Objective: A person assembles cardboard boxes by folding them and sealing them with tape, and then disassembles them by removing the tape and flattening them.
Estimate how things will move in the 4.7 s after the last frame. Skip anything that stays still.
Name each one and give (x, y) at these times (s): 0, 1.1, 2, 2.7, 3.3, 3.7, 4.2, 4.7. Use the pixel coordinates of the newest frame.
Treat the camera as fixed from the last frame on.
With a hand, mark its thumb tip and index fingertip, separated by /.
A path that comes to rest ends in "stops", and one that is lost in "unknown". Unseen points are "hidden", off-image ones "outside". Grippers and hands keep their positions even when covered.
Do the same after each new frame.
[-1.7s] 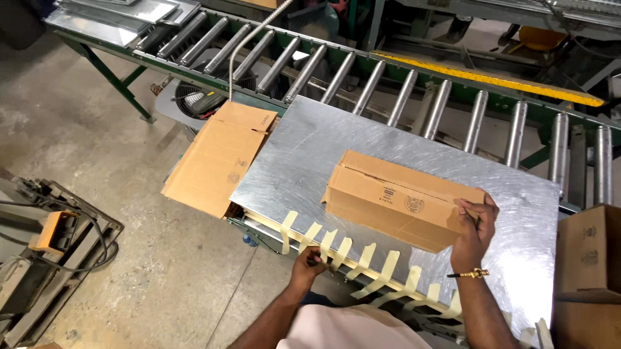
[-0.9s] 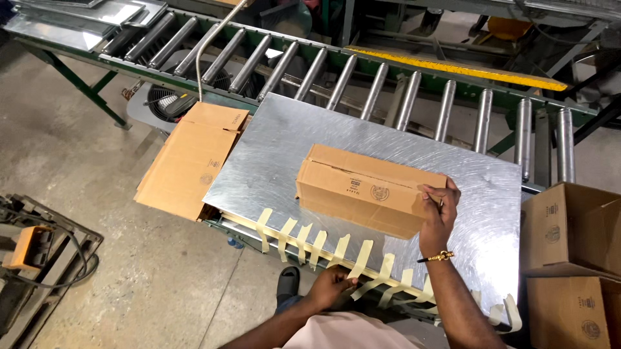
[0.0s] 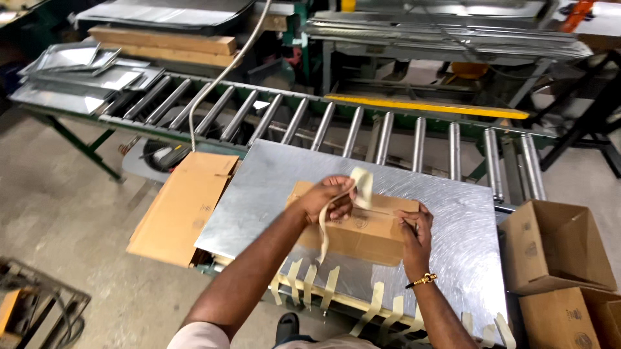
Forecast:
long cardboard box with printed logo: (354, 223) (340, 225) (345, 230) (338, 226) stops
strip of masking tape: (347, 192) (342, 187) (362, 203) (370, 208) (365, 208) (366, 211) (372, 214) (374, 214)
left hand: (350, 184)/(352, 199) (358, 174)/(357, 186) (367, 200)/(365, 207) (370, 210)/(367, 215) stops
right hand: (401, 221)/(400, 216) (359, 238)/(372, 197) (390, 215)/(387, 211) (420, 199)/(401, 216) (421, 215)/(415, 220) (383, 193)/(374, 202) (417, 223)/(415, 226) (410, 226)/(415, 237)

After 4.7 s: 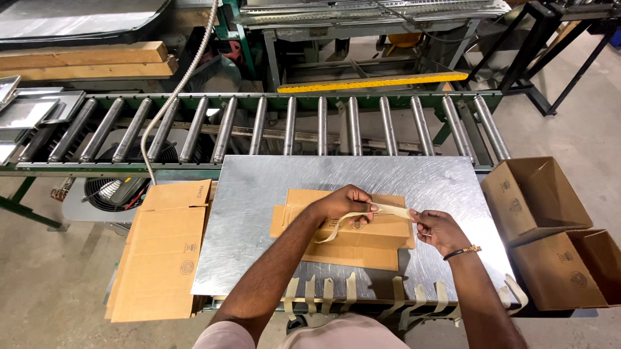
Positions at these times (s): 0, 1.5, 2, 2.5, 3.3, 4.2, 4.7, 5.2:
long cardboard box with printed logo: (349, 235) (340, 227) (337, 225) (339, 228) (346, 224) (320, 208) (363, 231) (589, 288)
strip of masking tape: (373, 208) (343, 206) (337, 208) (339, 211) (348, 209) (326, 220) (358, 255) hidden
left hand: (376, 213)/(374, 218) (338, 210)/(333, 205) (291, 208)/(289, 196) (292, 206)/(281, 199) (309, 206)/(292, 213) (274, 211)/(249, 211) (276, 218)/(281, 214) (431, 249)/(434, 217)
right hand: (410, 212)/(416, 221) (365, 226)/(395, 197) (367, 226)/(397, 198) (371, 229)/(400, 201) (404, 205)/(406, 208) (409, 215)/(412, 206) (492, 288)/(468, 252) outside

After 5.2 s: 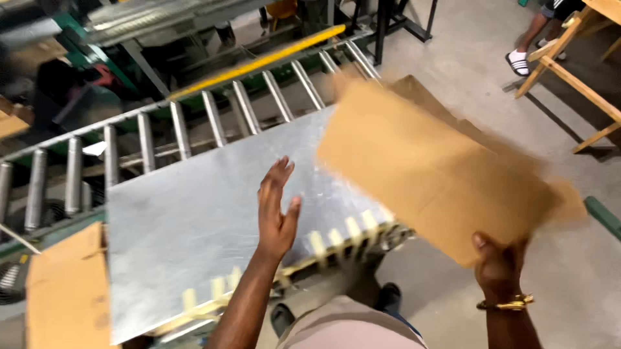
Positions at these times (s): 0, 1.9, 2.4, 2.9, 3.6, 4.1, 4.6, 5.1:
long cardboard box with printed logo: (441, 174) (490, 233) (439, 210) (414, 188) (419, 169) stops
roll of masking tape: hidden (436, 147) (471, 149) (453, 153) (430, 160) (344, 122) (337, 125) (337, 125)
left hand: (297, 199)/(294, 169) (435, 156)/(425, 148) (465, 159)/(459, 149) (449, 163)/(440, 151) (429, 182)/(421, 164) (349, 135)/(346, 132) (346, 164)/(342, 152) (110, 318)/(105, 323)
right hand: (473, 244)/(483, 234) (478, 294)/(542, 265) (427, 262)/(472, 241) (413, 245)/(447, 219) (478, 221)/(480, 211) (419, 210)/(412, 190) (391, 202)/(382, 184) (321, 216)/(311, 198)

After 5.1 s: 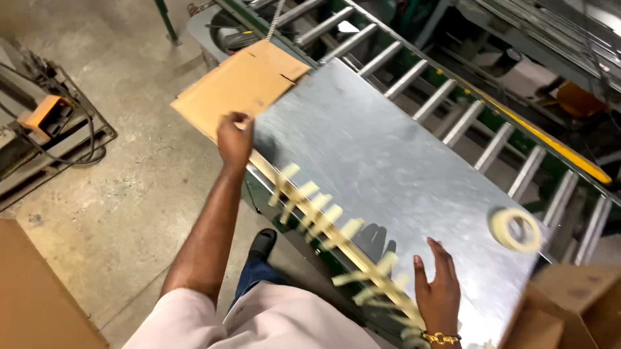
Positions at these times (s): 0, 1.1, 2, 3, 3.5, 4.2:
long plain cardboard box: (238, 92) (259, 33) (426, 189) (402, 191) (403, 191) (408, 185)
left hand: (253, 119)/(248, 117) (196, 48)/(184, 47) (373, 166)/(377, 159) (373, 154)/(358, 148) (241, 172)/(236, 175) (316, 284)/(321, 267)
right hand: (418, 258)/(428, 238) (351, 157)/(380, 142) (483, 213)/(517, 207) (455, 216)/(455, 209) (459, 215)/(460, 213) (464, 208)/(464, 207)

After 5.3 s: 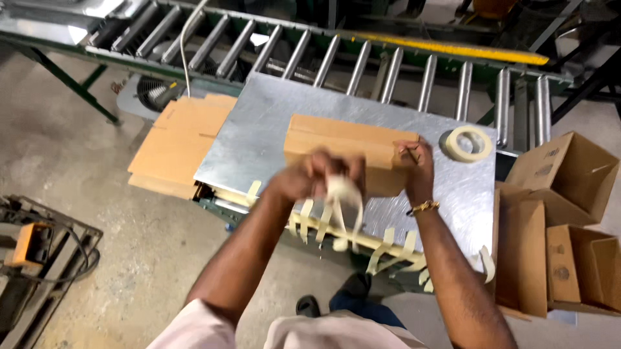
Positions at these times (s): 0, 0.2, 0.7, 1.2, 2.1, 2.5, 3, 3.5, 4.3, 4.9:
strip of masking tape: (343, 202) (353, 131) (367, 135) (367, 140) (383, 151) (382, 147) (356, 149) (346, 145) (337, 141) (347, 145)
left hand: (327, 193)/(338, 196) (357, 111)/(354, 122) (366, 123)/(364, 128) (367, 128)/(368, 133) (381, 154)/(385, 152) (386, 149)/(381, 151) (359, 150)/(366, 130) (297, 133)/(296, 128) (290, 122)/(291, 117) (298, 123)/(295, 116)
right hand: (401, 147)/(400, 147) (400, 150)/(399, 148) (391, 134)/(387, 120) (413, 144)/(402, 136) (423, 168)/(414, 154) (394, 153)/(425, 146) (369, 163)/(401, 135) (367, 163)/(401, 138) (386, 148)/(406, 137) (386, 141)/(399, 136)

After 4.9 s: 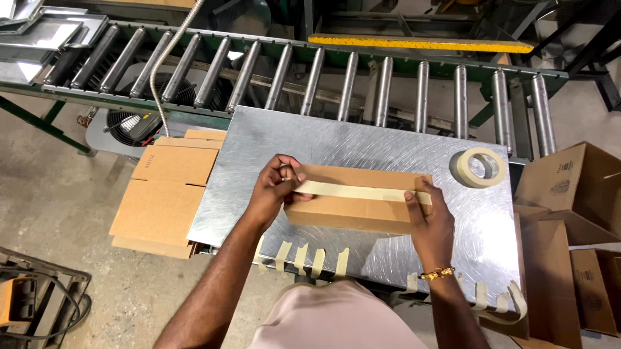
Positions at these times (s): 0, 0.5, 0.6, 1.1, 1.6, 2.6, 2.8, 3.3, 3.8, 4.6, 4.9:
left hand: (304, 178)/(299, 167) (291, 179)/(284, 165) (292, 182)/(280, 171) (270, 180)/(262, 186) (346, 204)/(343, 189) (344, 203)/(342, 191) (347, 202)/(344, 191) (346, 198)/(345, 187) (322, 200)/(291, 172) (315, 183)/(290, 169) (294, 191)/(292, 178)
right hand: (407, 192)/(418, 181) (427, 189)/(427, 185) (426, 189)/(426, 187) (425, 191)/(425, 189) (418, 195)/(426, 184) (436, 189)/(444, 187) (440, 191)/(444, 191) (424, 193)/(436, 169) (415, 189)/(428, 166) (432, 186)/(434, 175) (442, 186)/(434, 184)

